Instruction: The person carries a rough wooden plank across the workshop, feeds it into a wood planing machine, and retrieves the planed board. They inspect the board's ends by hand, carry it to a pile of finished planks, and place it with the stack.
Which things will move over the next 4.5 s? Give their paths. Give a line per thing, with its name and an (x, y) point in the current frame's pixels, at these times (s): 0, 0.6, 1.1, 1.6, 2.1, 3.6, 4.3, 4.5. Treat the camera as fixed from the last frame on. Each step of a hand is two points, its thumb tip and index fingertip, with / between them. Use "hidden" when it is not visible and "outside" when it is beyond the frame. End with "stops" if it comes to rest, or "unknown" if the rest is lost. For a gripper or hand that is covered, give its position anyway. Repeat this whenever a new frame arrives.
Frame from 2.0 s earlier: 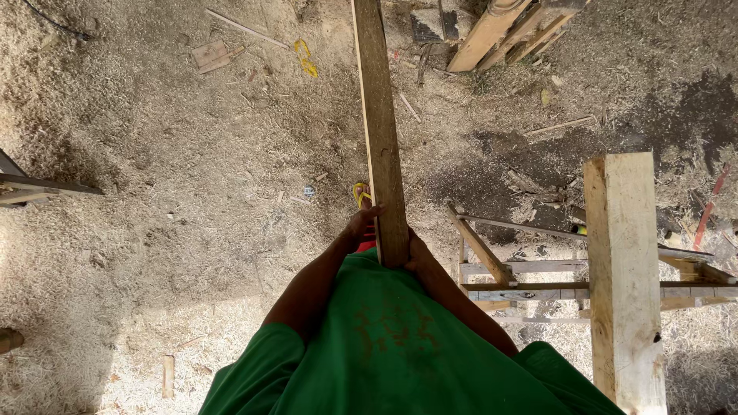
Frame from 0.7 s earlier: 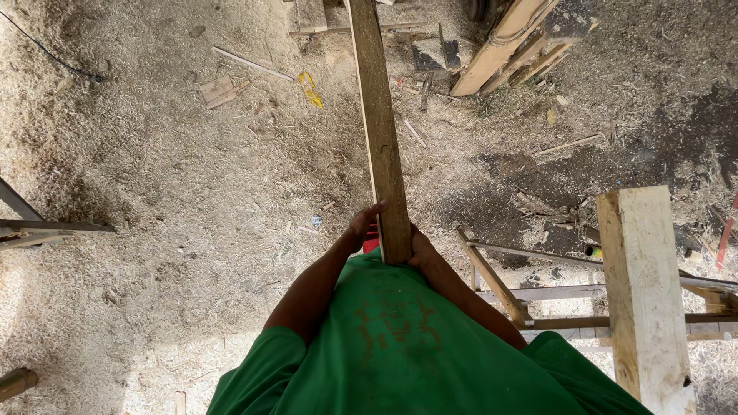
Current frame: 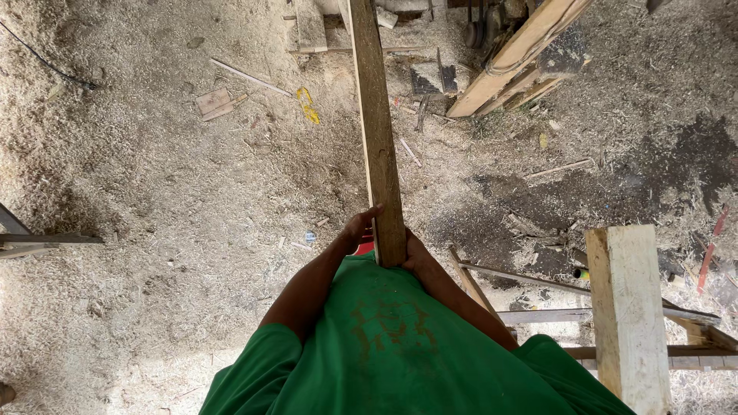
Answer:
long wooden plank: (377, 129) (378, 121) (380, 132) (385, 159) (378, 132) (374, 89) (370, 61) (369, 62)
left hand: (384, 202)/(386, 216) (385, 194)/(388, 208) (387, 195)/(392, 210) (389, 229)/(393, 239) (386, 204)/(385, 218) (377, 156)/(383, 173) (374, 132)/(378, 155) (373, 130)/(378, 153)
right hand: (392, 213)/(370, 220) (395, 204)/(370, 211) (402, 212)/(381, 217) (403, 247)/(382, 249) (394, 221)/(376, 223) (391, 174)/(374, 177) (386, 152)/(369, 155) (387, 150)/(369, 154)

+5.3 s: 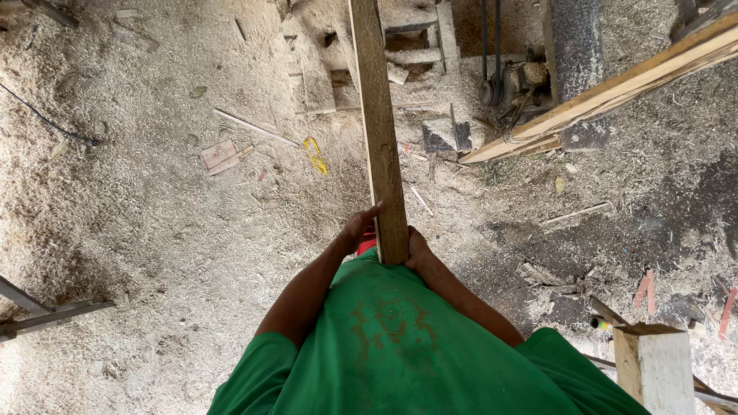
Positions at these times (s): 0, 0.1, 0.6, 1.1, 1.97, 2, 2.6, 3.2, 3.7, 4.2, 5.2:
long wooden plank: (379, 129) (379, 127) (375, 118) (374, 102) (374, 96) (375, 94) (372, 72) (370, 53) (368, 35) (367, 24) outside
left hand: (382, 201)/(388, 217) (382, 198)/(387, 214) (378, 185)/(385, 201) (377, 166)/(383, 185) (381, 163)/(381, 173) (381, 163)/(383, 175) (376, 146)/(379, 162) (375, 120)/(380, 142) (373, 105)/(379, 128) (373, 94)/(378, 117) (371, 56)/(375, 83)
right hand: (396, 219)/(377, 222) (396, 216)/(376, 219) (393, 206)/(371, 208) (388, 188)/(370, 190) (392, 179)/(373, 183) (393, 180)/(373, 183) (389, 160)/(365, 164) (387, 137)/(364, 142) (383, 123)/(361, 126) (386, 114)/(364, 117) (385, 78)/(366, 82)

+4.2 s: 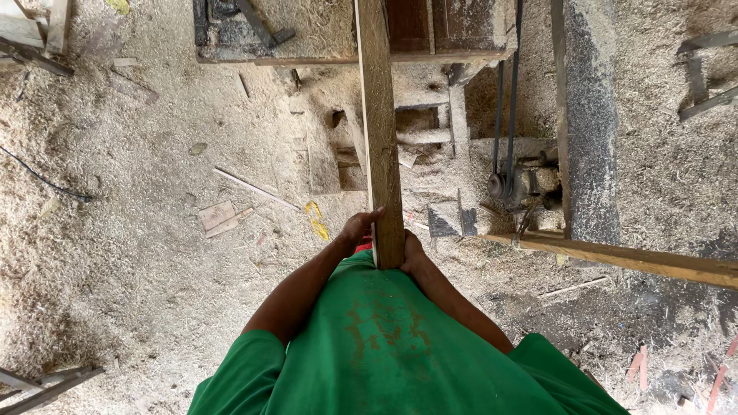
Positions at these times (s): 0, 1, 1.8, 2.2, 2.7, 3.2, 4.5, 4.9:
long wooden plank: (379, 133) (379, 98) (494, 105) (494, 105) (494, 105) (494, 105) outside outside
left hand: (382, 207)/(386, 223) (382, 171)/(384, 188) (170, 80)/(191, 96) outside/(169, 11) outside outside outside outside
right hand: (394, 224)/(371, 225) (395, 189)/(375, 190) (179, 116)/(198, 124) outside/(169, 9) outside outside outside outside

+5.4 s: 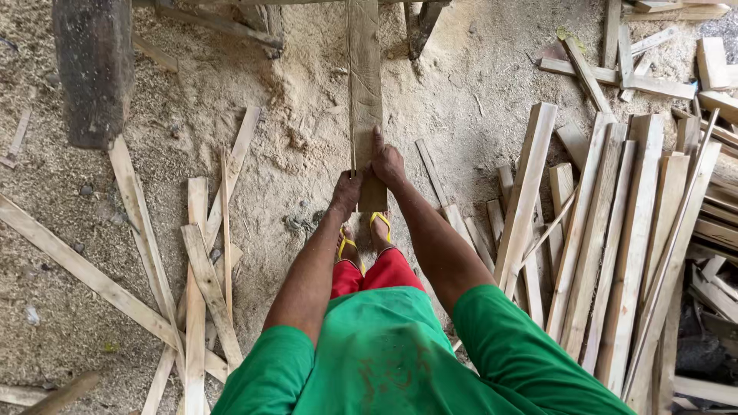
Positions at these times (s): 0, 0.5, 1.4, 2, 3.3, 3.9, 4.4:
long wooden plank: (366, 104) (365, 121) (366, 150) (367, 171) (367, 207) (371, 214) (373, 232)
thin wooden offcut strip: (351, 98) (349, 115) (351, 142) (350, 163) (350, 199) (353, 204) (356, 224)
left hand: (370, 155)/(368, 162) (372, 174)/(368, 181) (375, 208)/(374, 213) (375, 231)/(377, 235) (378, 276)/(375, 276) (383, 289)/(377, 286) (386, 302)/(380, 297)
right hand: (369, 111)/(366, 152) (359, 147)/(365, 114) (372, 170)/(368, 197) (373, 194)/(365, 218) (373, 245)/(365, 260) (376, 259)/(377, 265) (379, 272)/(380, 273)

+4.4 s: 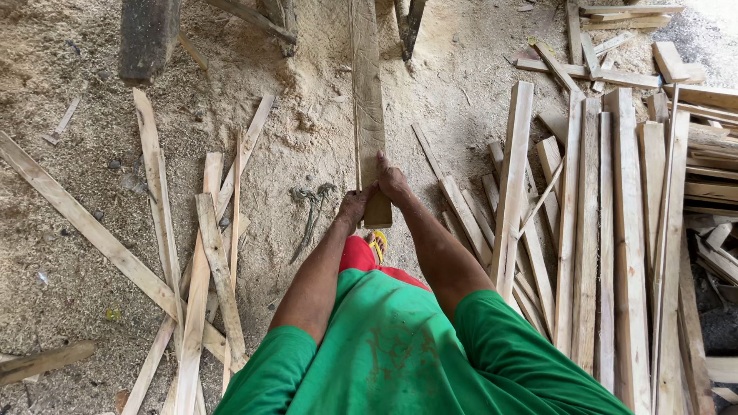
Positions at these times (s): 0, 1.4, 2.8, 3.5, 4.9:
long wooden plank: (370, 112) (376, 149) (376, 192) (376, 220) (374, 272)
thin wooden offcut strip: (355, 104) (358, 136) (359, 172) (360, 196) (356, 241)
left hand: (382, 176)/(378, 191) (389, 218)/(386, 225) (389, 260)/(391, 263) (390, 282)/(388, 287) (390, 333)/(382, 344)
right hand: (375, 140)/(377, 169) (380, 181)/(380, 209) (380, 224)/(375, 251) (377, 248)/(375, 271) (377, 303)/(371, 323)

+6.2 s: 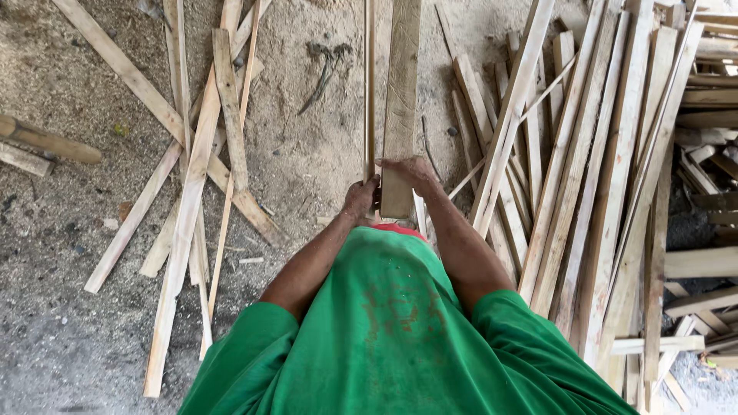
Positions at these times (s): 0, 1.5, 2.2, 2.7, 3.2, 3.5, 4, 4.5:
long wooden plank: (401, 104) (388, 181) (377, 42) outside outside outside outside outside
thin wooden offcut strip: (369, 98) outside stops
left hand: (383, 166)/(389, 180) (386, 280)/(386, 256) (355, 157)/(369, 145) (347, 4)/(359, 3) outside outside outside outside
right hand: (371, 158)/(389, 173) (362, 255)/(390, 252) (352, 118)/(380, 103) outside outside outside outside outside

